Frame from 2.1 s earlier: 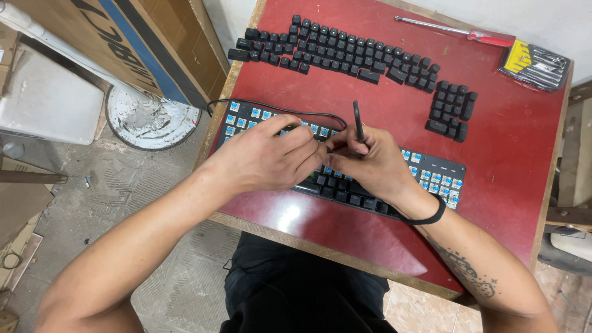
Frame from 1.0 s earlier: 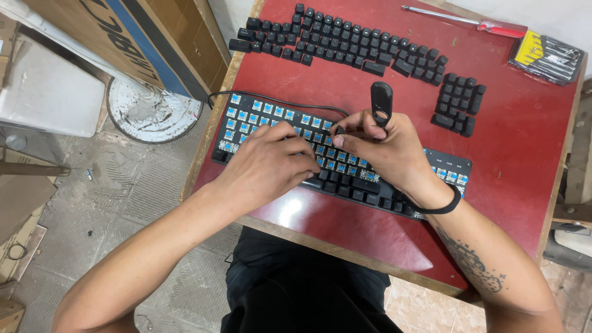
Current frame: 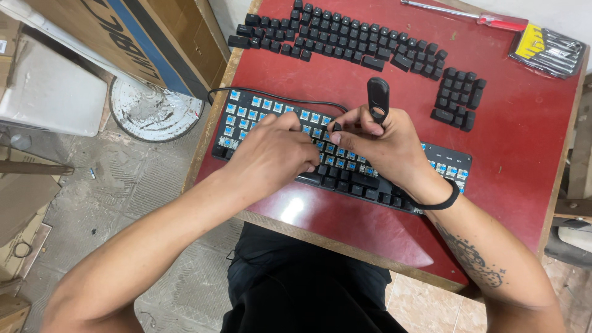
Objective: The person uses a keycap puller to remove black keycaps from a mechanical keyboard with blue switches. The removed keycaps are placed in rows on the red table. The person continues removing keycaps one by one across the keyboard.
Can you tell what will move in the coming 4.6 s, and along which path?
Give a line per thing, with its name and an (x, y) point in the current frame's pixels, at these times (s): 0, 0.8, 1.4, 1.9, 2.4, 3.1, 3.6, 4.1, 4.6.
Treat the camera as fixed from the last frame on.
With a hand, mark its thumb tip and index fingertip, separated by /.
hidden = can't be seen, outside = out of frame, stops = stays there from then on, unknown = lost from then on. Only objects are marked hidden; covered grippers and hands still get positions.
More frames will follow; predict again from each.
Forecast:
black keycap puller: (378, 102) (365, 115) (376, 99) (385, 90) (383, 93) (386, 89) (354, 124) (337, 160) (338, 166)
black keycap: (337, 128) (342, 132) (336, 126) (323, 93) (319, 71) (320, 60) stops
left hand: (312, 166)/(308, 168) (321, 133)/(335, 133) (330, 133)/(332, 133) (321, 92)/(315, 96) (315, 69)/(309, 71) (310, 55)/(307, 63) (309, 129)/(308, 125) (311, 174)/(307, 172) (309, 172)/(307, 170)
right hand: (332, 137)/(375, 141) (332, 143)/(374, 143) (329, 138)/(372, 138) (343, 118)/(380, 128) (344, 119)/(379, 132) (377, 100)/(366, 131) (337, 146)/(338, 135) (323, 166)/(320, 163) (322, 169)/(318, 170)

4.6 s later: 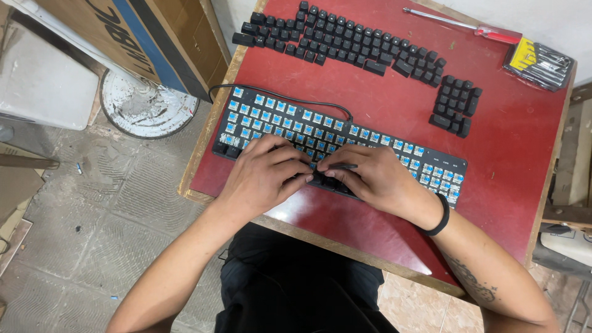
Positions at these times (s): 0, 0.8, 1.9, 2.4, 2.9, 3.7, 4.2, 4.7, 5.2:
black keycap puller: (339, 166) (369, 153) (394, 146) (385, 132) (393, 133) (411, 122) (414, 118) (410, 116) (377, 143)
black keycap: (317, 174) (328, 164) (330, 151) (346, 152) (350, 150) (362, 138) (364, 135) (363, 133) (360, 148)
blue keyboard switch: hidden (324, 168) (324, 153) hidden hidden hidden hidden hidden (326, 170)
left hand: (309, 172)/(307, 170) (307, 173)/(306, 171) (323, 150)/(321, 145) (343, 150)/(341, 153) (348, 154)/(342, 149) (324, 172)/(324, 169) (321, 173)/(319, 174) (318, 172)/(315, 172) (342, 150)/(351, 149)
right hand: (324, 169)/(319, 170) (348, 158)/(340, 157) (365, 149)/(362, 146) (338, 165)/(373, 164) (340, 159)/(383, 164) (351, 146)/(398, 155) (353, 143)/(402, 152) (352, 141)/(399, 150) (346, 160)/(386, 161)

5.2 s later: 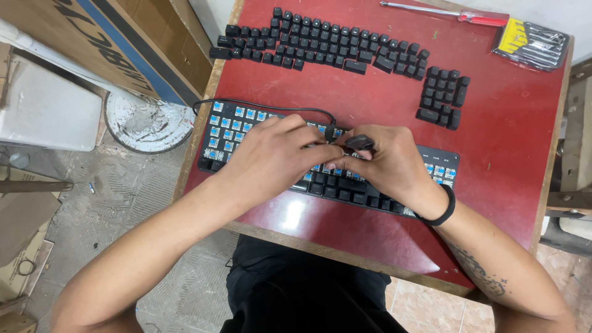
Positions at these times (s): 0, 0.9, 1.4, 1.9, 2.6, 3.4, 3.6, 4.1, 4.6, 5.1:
black keycap puller: (358, 144) (378, 116) (376, 117) (378, 103) (341, 158) (333, 170) (334, 170) (370, 126) (378, 172) (375, 192)
black keycap: (340, 151) (308, 88) (311, 69) stops
black keycap: (320, 179) (320, 179) (320, 179) (320, 179) (320, 179) (320, 179) (320, 179) (326, 167) (322, 149) (323, 154)
blue keyboard switch: hidden hidden hidden hidden hidden hidden hidden (320, 172) (313, 150) (314, 155)
left hand: (322, 155)/(331, 153) (306, 88)/(295, 88) (310, 69)/(297, 72) (307, 66)/(297, 68) (317, 186)/(308, 177) (317, 186)/(306, 179) (317, 186)/(306, 178) (327, 176)/(321, 160) (317, 152)/(315, 140) (322, 154)/(315, 147)
right hand: (329, 163)/(368, 163) (340, 138)/(377, 143) (341, 135)/(376, 145) (372, 116)/(369, 134) (330, 170)/(327, 163) (325, 173)/(321, 174) (326, 172)/(321, 174) (349, 147)/(339, 144) (343, 162)/(338, 156) (343, 171)/(338, 171)

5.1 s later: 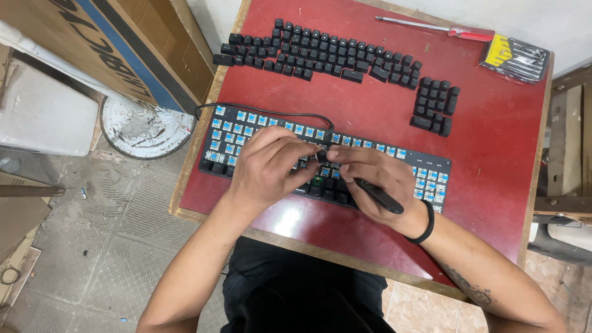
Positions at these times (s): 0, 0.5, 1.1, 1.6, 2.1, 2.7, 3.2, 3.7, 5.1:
black keycap puller: (373, 192) (391, 150) (389, 133) (383, 137) (378, 142) (381, 141) (402, 123) (379, 130) (409, 123)
black keycap: (322, 156) (318, 150) (339, 154) (333, 160) (332, 164) (334, 165) (348, 147) (338, 157) (351, 138)
blue keyboard switch: (314, 157) (311, 156) hidden hidden hidden hidden (317, 180) (325, 173) hidden
left hand: (321, 157)/(315, 150) (312, 146)/(309, 147) (334, 155)/(333, 153) (327, 161)/(321, 159) (327, 161)/(317, 162) (327, 164)/(318, 162) (312, 183)/(314, 173) (318, 172)/(324, 167) (317, 188)/(315, 185)
right hand: (342, 171)/(337, 172) (373, 154)/(363, 157) (330, 162)/(372, 165) (326, 168)/(372, 169) (324, 173)/(370, 173) (325, 174)/(371, 172) (338, 157)/(386, 158) (330, 168)/(373, 165) (341, 147)/(386, 157)

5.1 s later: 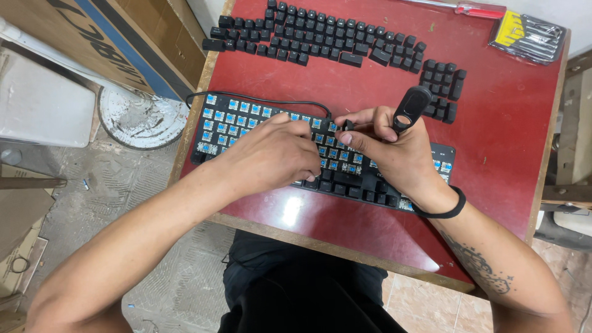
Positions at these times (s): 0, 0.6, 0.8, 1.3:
black keycap puller: (410, 108) (408, 109) (407, 110) (432, 102)
black keycap: (348, 125) (346, 126) (345, 127) (361, 112)
left hand: (313, 178)/(311, 174) (315, 173)/(307, 172) (308, 167)/(303, 173) (307, 153)/(315, 147)
right hand: (338, 135)/(385, 145) (334, 136)/(382, 147) (333, 137)/(381, 146) (353, 120)/(402, 138)

